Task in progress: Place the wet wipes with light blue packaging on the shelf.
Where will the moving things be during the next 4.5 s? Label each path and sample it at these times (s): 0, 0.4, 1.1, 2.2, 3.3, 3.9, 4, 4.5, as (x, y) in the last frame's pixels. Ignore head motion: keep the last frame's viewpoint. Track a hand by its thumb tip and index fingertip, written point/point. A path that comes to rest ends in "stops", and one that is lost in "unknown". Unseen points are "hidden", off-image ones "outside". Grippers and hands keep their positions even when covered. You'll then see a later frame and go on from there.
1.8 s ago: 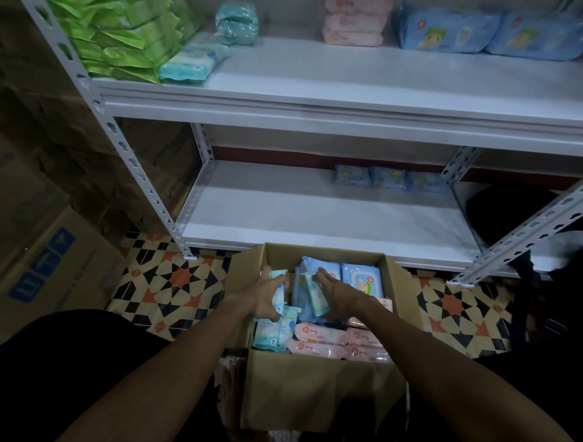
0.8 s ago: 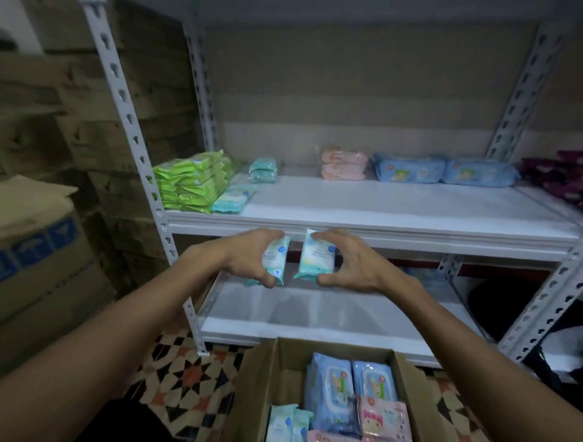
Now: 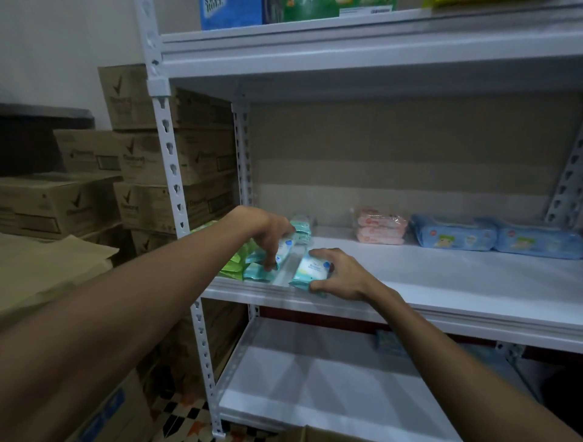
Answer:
light blue wet wipes pack: (281, 252) (269, 258) (265, 261) stops
light blue wet wipes pack: (311, 272) (293, 267) (296, 273) stops
left hand: (272, 270)/(292, 227) (269, 276)/(279, 239) (276, 265)/(287, 241) (328, 421)/(331, 404) outside outside outside outside
right hand: (310, 286)/(311, 251) (293, 276)/(291, 251) (303, 258)/(312, 244) (385, 408)/(383, 399) outside outside outside outside

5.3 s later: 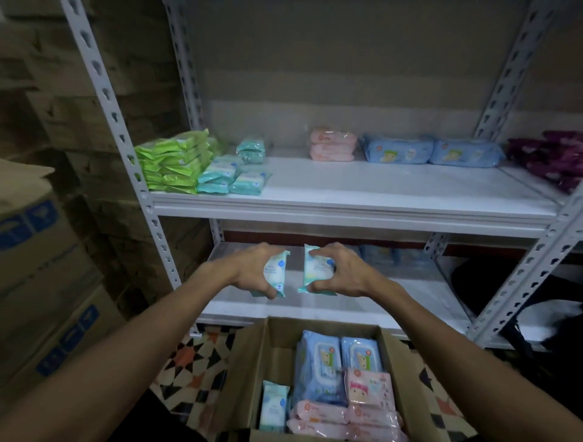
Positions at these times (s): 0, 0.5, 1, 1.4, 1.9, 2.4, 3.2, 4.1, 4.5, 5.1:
light blue wet wipes pack: (275, 272) (257, 195) (238, 143) (214, 160) (213, 163) stops
light blue wet wipes pack: (317, 269) (302, 207) (257, 159) (245, 168) (247, 173) stops
light blue wet wipes pack: (274, 406) (274, 406) (274, 406) (274, 406) (274, 406) (274, 406) (274, 406) (274, 406) (286, 386) (263, 348)
left hand: (276, 296)/(284, 246) (253, 220)/(263, 161) (227, 162)/(242, 128) (221, 181)/(228, 153) (209, 161)/(214, 156) (251, 152)/(264, 135) (302, 247)/(314, 235) (275, 429)/(293, 388) (282, 427)/(296, 387) (257, 387)/(274, 354)
right hand: (310, 287)/(313, 252) (293, 224)/(295, 190) (249, 168)/(257, 143) (232, 172)/(242, 160) (264, 159)/(265, 178) (284, 162)/(292, 153) (333, 231)/(338, 214) (314, 367)/(313, 368) (312, 375)/(311, 373) (271, 406)/(282, 391)

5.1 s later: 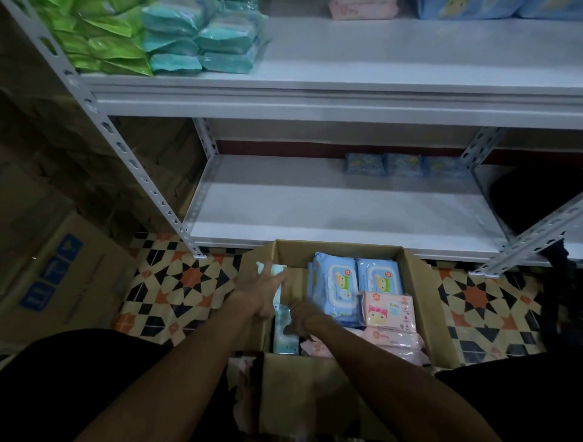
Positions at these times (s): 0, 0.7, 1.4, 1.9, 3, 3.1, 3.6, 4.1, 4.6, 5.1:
light blue wet wipes pack: (271, 283) (272, 285) (297, 284) (300, 292) (264, 118) (251, 80) outside outside (175, 7) (175, 11)
light blue wet wipes pack: (285, 330) (309, 281) (332, 289) (336, 291) (338, 121) (329, 93) (238, 1) (224, 5) (227, 12) (227, 12)
left hand: (268, 314)/(285, 281) (278, 313)/(286, 277) (300, 313)/(310, 277) (302, 321)/(304, 261) (269, 157)/(276, 56) (256, 123)/(265, 11) outside (183, 19)/outside outside outside
right hand: (284, 327)/(294, 312) (320, 271)/(317, 258) (323, 310)/(339, 270) (333, 316)/(336, 270) (334, 173)/(346, 96) (325, 147)/(331, 68) (239, 23)/outside (213, 3)/outside outside outside

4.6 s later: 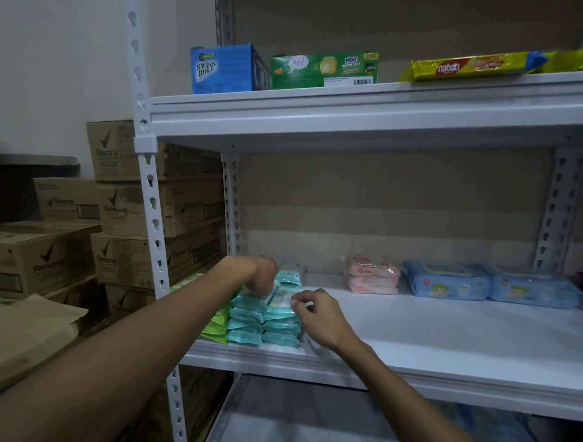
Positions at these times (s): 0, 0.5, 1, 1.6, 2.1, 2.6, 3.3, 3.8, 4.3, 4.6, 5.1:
left hand: (264, 286)/(265, 284) (264, 286)/(264, 289) (308, 317)/(316, 307) outside outside outside outside outside outside outside outside
right hand: (293, 300)/(290, 301) (303, 294)/(298, 297) (342, 313)/(345, 335) outside outside outside outside outside outside outside outside

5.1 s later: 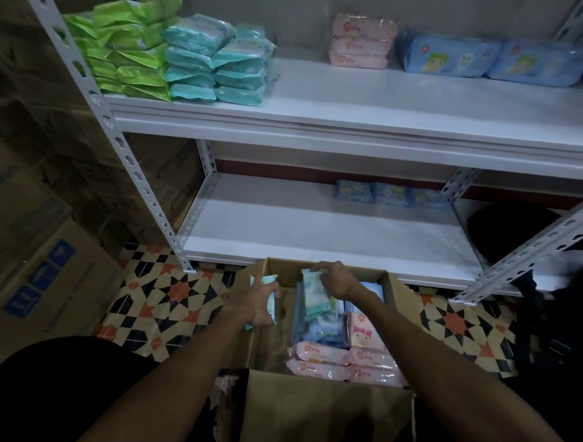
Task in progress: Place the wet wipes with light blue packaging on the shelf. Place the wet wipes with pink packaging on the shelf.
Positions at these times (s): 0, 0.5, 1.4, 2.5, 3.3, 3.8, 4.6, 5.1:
light blue wet wipes pack: (264, 299) (282, 293) (293, 237) outside (192, 15) stops
light blue wet wipes pack: (316, 293) (329, 305) (344, 238) (246, 14) (239, 32) (243, 39) stops
left hand: (273, 322)/(277, 295) (284, 320)/(292, 290) (293, 263)/(301, 200) (200, 18)/outside (188, 18)/outside outside (348, 211)/(350, 186) (334, 355)/(327, 349)
right hand: (326, 276)/(314, 274) (336, 334)/(327, 300) (348, 268)/(343, 226) (253, 31)/outside (249, 5)/(259, 38) (304, 17)/(290, 6) (376, 222)/(378, 192) (360, 333)/(358, 316)

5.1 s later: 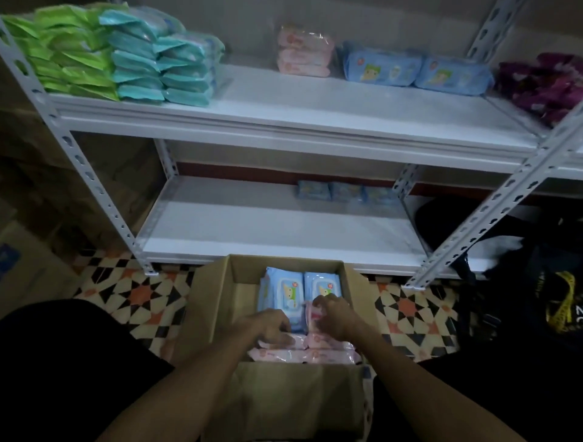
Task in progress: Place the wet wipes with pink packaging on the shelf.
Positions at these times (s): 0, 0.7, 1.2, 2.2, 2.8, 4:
pink wet wipes pack: (286, 341) (289, 293) (291, 291) (294, 152) (289, 85) (265, 56)
pink wet wipes pack: (319, 318) (319, 300) (317, 299) (347, 160) (329, 91) (312, 67)
left hand: (292, 341)/(286, 337) (280, 299)/(280, 292) (286, 314)/(288, 288) (285, 180)/(287, 134) (273, 98)/(293, 77) (279, 83)/(277, 72)
right hand: (316, 318)/(315, 304) (316, 309)/(313, 289) (319, 319)/(314, 287) (345, 192)/(338, 149) (331, 113)/(324, 91) (315, 84)/(316, 70)

